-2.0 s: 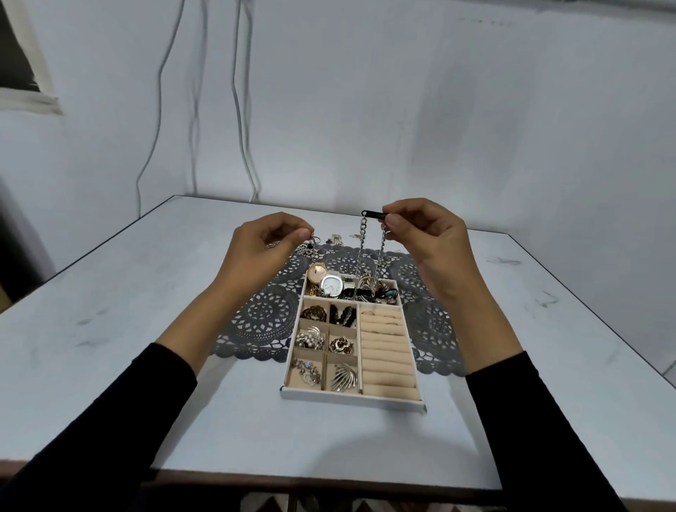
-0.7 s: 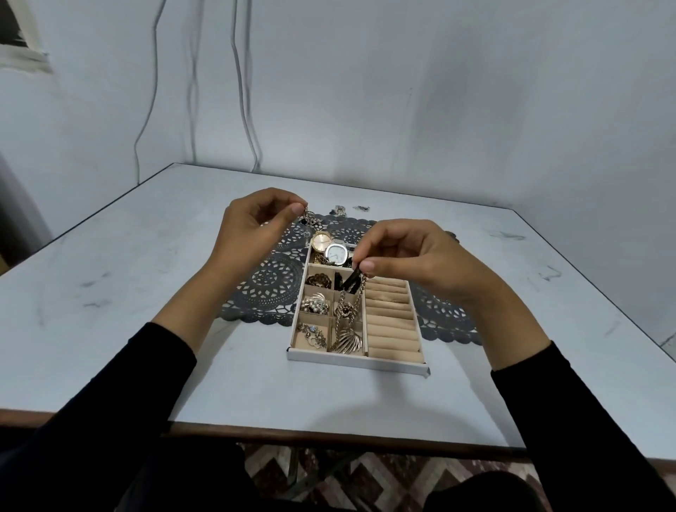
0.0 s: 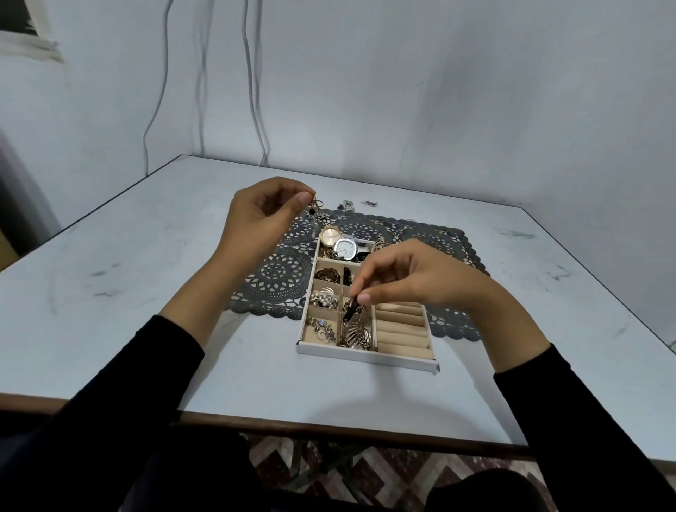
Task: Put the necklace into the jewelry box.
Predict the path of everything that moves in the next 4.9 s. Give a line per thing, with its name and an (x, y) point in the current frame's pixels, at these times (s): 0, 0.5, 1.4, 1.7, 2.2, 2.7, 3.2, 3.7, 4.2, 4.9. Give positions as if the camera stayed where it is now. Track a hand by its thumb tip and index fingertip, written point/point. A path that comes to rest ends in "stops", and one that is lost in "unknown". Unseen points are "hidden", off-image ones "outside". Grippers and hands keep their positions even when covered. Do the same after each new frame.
silver chain necklace with black bar: (353, 319) (358, 336) stops
dangling earring with black stone: (315, 208) (317, 211) (319, 215) (322, 220) (328, 235) (330, 263) (327, 298) (326, 327) (324, 333) (320, 338)
left hand: (307, 194)/(311, 192) (310, 198)/(314, 194) (314, 201)/(318, 199) (317, 209)/(321, 204) (326, 223)/(331, 219) (325, 252)/(332, 248) (322, 286)/(329, 283) (325, 314)/(330, 310) (321, 317)/(329, 310) (302, 238)/(304, 225)
right hand: (361, 300)/(352, 292) (363, 321)/(353, 315) (349, 319)/(338, 312) (378, 275)/(370, 266) (436, 277)/(432, 262) (434, 293)/(430, 284) (434, 292)/(430, 284) (434, 293)/(429, 282) (434, 293)/(430, 282) (431, 253)/(429, 241)

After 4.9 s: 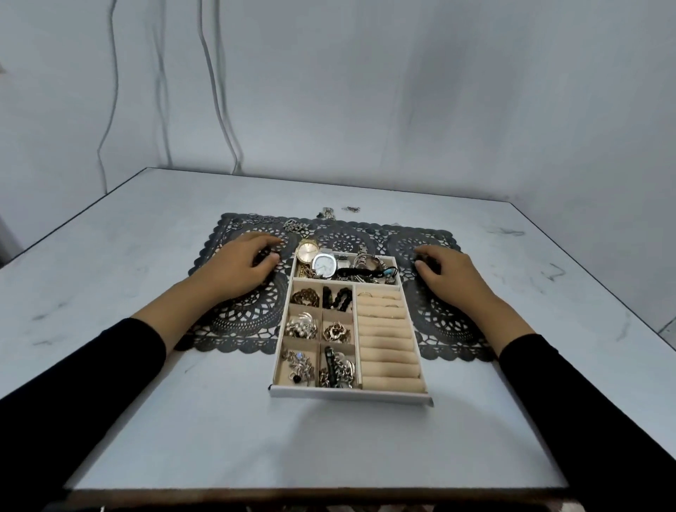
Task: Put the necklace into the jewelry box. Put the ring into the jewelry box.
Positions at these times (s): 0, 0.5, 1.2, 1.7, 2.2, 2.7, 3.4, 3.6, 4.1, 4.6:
thin metal ring: hidden hidden hidden (327, 235) (350, 231) (382, 228) (395, 289) (397, 310) (393, 323) (394, 325)
thin metal ring: hidden hidden hidden (295, 232) (293, 228) (297, 216) (363, 279) stops
left hand: (278, 255)/(279, 238) (289, 240)/(298, 228) (294, 234)/(301, 229) (293, 235)/(297, 228) (288, 229)/(294, 223) (296, 216)/(292, 213) (360, 281)/(358, 272) stops
right hand: (418, 261)/(415, 248) (369, 238)/(362, 225) (323, 237)/(316, 229) (329, 238)/(326, 234) (350, 233)/(353, 228) (390, 231)/(388, 225) (405, 293)/(403, 283) (405, 306)/(402, 300) (400, 325)/(396, 319) (400, 326)/(395, 321)

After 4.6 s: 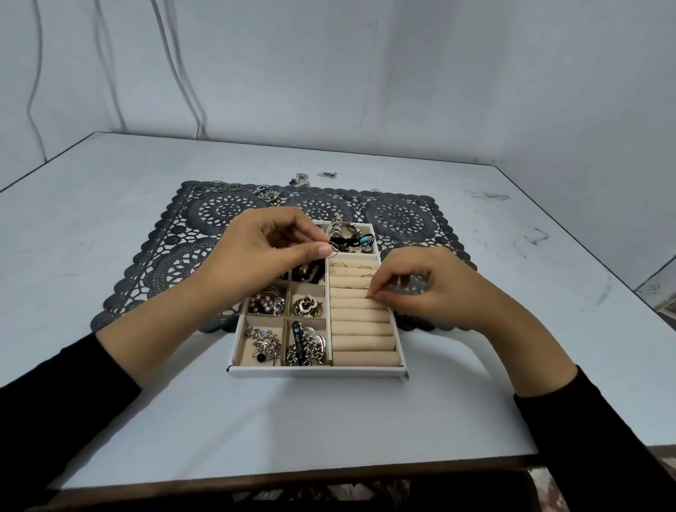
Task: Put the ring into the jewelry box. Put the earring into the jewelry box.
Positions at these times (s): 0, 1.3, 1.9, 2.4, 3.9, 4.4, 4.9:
thin metal ring: (332, 250) (335, 253) (347, 280) (349, 296) stops
left hand: (331, 250)/(327, 241) (332, 252)/(329, 242) (347, 279)/(345, 269) (351, 295)/(349, 286) (345, 273)/(346, 265) (246, 210)/(250, 198) (248, 204)/(239, 180)
right hand: (376, 297)/(370, 293) (403, 255)/(403, 237) (401, 258)/(403, 241) (401, 257)/(402, 241) (402, 255)/(403, 240) (392, 225)/(393, 210) (345, 196)/(341, 182)

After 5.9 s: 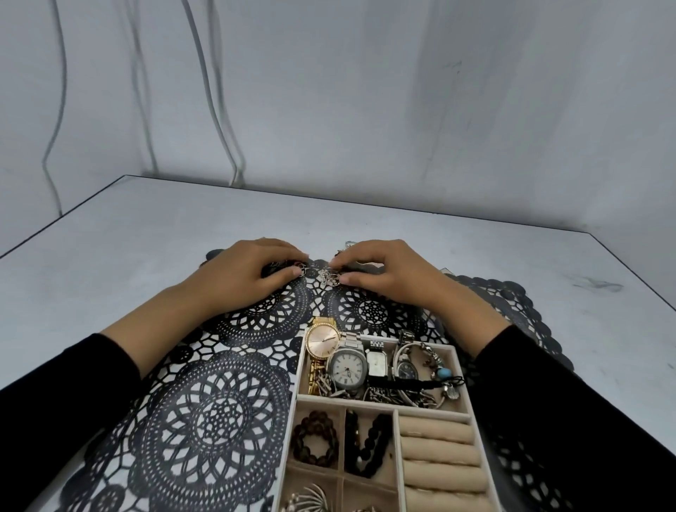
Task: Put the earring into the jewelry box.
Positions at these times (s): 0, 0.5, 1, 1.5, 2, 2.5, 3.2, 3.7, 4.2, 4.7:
ornate silver earring: (327, 278) (344, 277) (346, 278) (347, 278) (341, 280) (348, 270) (384, 261) (418, 321) (427, 498) outside
dangling silver earring: (303, 268) (298, 267) (298, 268) (297, 266) (290, 266) (291, 259) (304, 261) (308, 321) (307, 389) (314, 391)
left hand: (302, 268)/(311, 257) (294, 264)/(304, 260) (295, 265)/(300, 258) (298, 266)/(299, 258) (289, 253)/(296, 254) (291, 246)/(295, 247) (307, 249)/(310, 247) (304, 312)/(310, 305) (305, 380)/(310, 381) (311, 379)/(316, 380)
right hand: (340, 276)/(330, 264) (355, 278)/(350, 269) (359, 278)/(356, 273) (366, 259)/(361, 249) (344, 280)/(340, 276) (352, 264)/(352, 260) (384, 246)/(388, 240) (432, 315)/(432, 294) (441, 506)/(433, 463) outside

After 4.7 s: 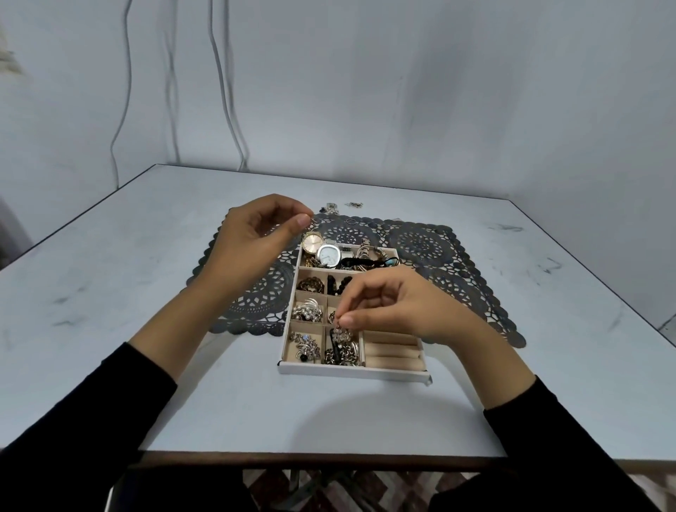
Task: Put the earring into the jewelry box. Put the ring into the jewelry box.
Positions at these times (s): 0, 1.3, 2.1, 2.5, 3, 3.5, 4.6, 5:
dangling silver earring: (309, 227) (309, 233) (315, 261) (316, 296) (308, 340) (306, 344) stops
left hand: (308, 217)/(310, 214) (307, 223)/(311, 218) (316, 252)/(321, 245) (312, 291)/(319, 286) (306, 333)/(315, 327) (299, 338)/(308, 331) (290, 233)/(284, 214) (296, 226)/(302, 209)
right hand: (343, 322)/(338, 312) (371, 275)/(361, 268) (427, 286)/(429, 284) (427, 286)/(427, 281) (426, 286)/(426, 280) (426, 286)/(427, 280) (384, 232)/(380, 218) (359, 224)/(351, 217)

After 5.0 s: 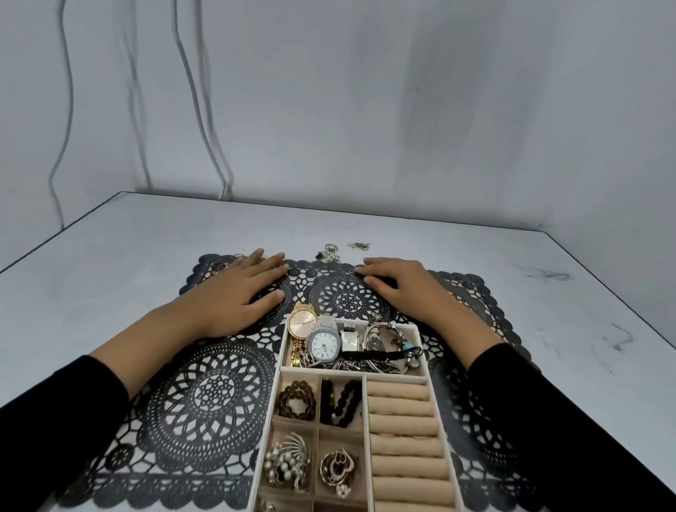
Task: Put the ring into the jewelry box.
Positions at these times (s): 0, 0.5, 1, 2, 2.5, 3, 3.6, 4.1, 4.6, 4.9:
thin metal ring: hidden hidden (357, 276) (394, 275) (423, 310) (430, 425) (433, 486) (430, 487) (430, 486) (436, 487)
thin metal ring: hidden hidden (296, 276) (289, 276) (314, 320) (364, 396) (376, 420) stops
left hand: (281, 292)/(292, 258) (291, 273)/(301, 268) (294, 277)/(296, 272) (287, 279)/(284, 271) (308, 325)/(301, 314) (359, 407)/(352, 386) (366, 424)/(364, 409) (365, 421)/(359, 403) (368, 428)/(360, 404) (367, 427)/(360, 405)
right hand: (366, 279)/(355, 268) (360, 277)/(355, 270) (359, 278)/(357, 274) (400, 279)/(397, 272) (428, 320)/(427, 303) (450, 428)/(440, 405) (446, 481)/(436, 475) (443, 480)/(431, 478) (440, 477)/(426, 476) (443, 464)/(427, 446)

